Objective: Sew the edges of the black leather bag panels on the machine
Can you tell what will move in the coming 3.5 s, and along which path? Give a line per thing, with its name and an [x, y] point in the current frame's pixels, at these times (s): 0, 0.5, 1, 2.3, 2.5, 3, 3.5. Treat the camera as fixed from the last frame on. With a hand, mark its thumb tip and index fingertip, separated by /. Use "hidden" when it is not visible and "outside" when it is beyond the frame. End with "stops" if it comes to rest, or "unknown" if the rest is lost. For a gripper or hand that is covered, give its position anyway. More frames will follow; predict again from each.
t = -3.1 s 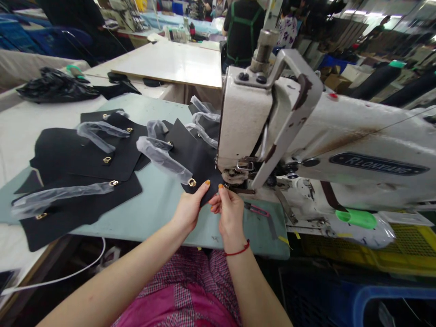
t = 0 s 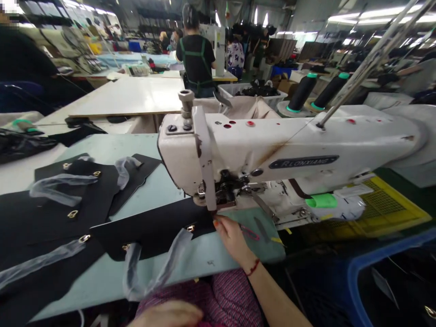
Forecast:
black leather bag panel with plastic-wrapped handle: [155, 232] [170, 236] [158, 237] [157, 234] [156, 236] [157, 235] [155, 230]
left hand: [174, 323]/[198, 299] [188, 232]/[189, 211] [173, 236]/[186, 228] [174, 215]/[182, 208] [175, 215]/[182, 210] [176, 217]/[181, 210] [176, 219]/[183, 210]
right hand: [217, 222]/[211, 221] [209, 223]/[216, 238] [207, 225]/[215, 241] [209, 232]/[204, 247] [209, 232]/[204, 247] [208, 234]/[203, 249] [207, 234]/[203, 251]

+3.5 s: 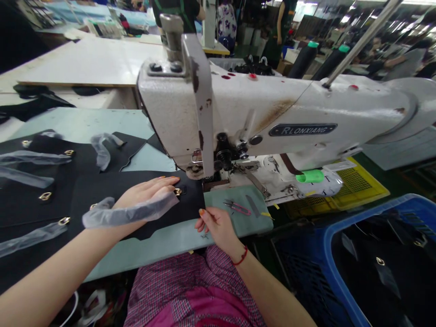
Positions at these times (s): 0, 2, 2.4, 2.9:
black leather bag panel with plastic-wrapped handle: [146, 207] [149, 189] stops
left hand: [169, 196]/[176, 188] [173, 196]/[170, 203] [193, 186]/[192, 196] unknown
right hand: [201, 210]/[198, 226] [197, 181]/[193, 197] [197, 182]/[194, 197] [200, 193]/[195, 206]

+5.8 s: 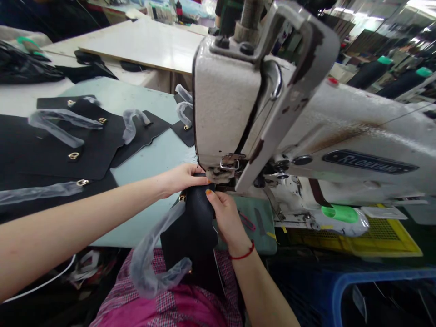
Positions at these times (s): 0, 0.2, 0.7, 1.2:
black leather bag panel with plastic-wrapped handle: [194, 241] [198, 234] [194, 246] [191, 250]
left hand: [211, 176]/[206, 168] [206, 181]/[207, 174] [191, 225]/[191, 215] [198, 221]/[192, 209]
right hand: [208, 191]/[208, 206] [208, 196]/[210, 209] [203, 234]/[200, 238] [203, 239]/[201, 255]

